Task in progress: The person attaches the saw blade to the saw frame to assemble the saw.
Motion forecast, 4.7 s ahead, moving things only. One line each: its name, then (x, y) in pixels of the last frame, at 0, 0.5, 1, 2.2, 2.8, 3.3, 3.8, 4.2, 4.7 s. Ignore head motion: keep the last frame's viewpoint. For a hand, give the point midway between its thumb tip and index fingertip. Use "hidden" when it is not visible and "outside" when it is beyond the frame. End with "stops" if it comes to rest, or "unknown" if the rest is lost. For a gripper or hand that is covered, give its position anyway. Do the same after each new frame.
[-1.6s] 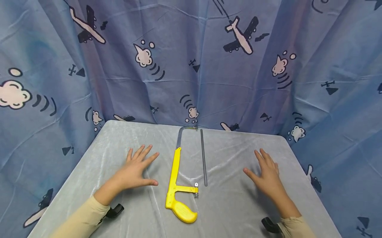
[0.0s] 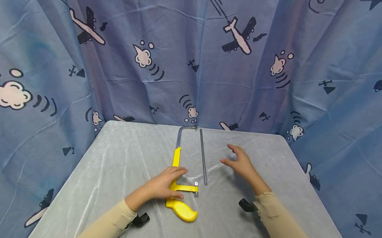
right hand: (231, 152) (224, 151) (218, 152) (210, 157) stops

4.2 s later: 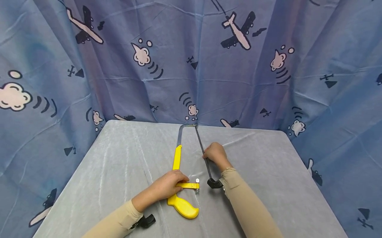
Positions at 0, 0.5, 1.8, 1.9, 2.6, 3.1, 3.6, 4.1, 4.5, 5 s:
right hand: (211, 156) (211, 157) (205, 153) stops

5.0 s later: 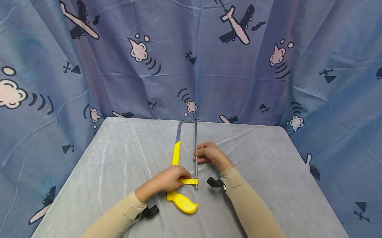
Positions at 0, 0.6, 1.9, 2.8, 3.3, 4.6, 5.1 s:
right hand: (202, 151) (203, 151) (205, 158) (203, 186) (204, 189) (201, 191) (204, 190)

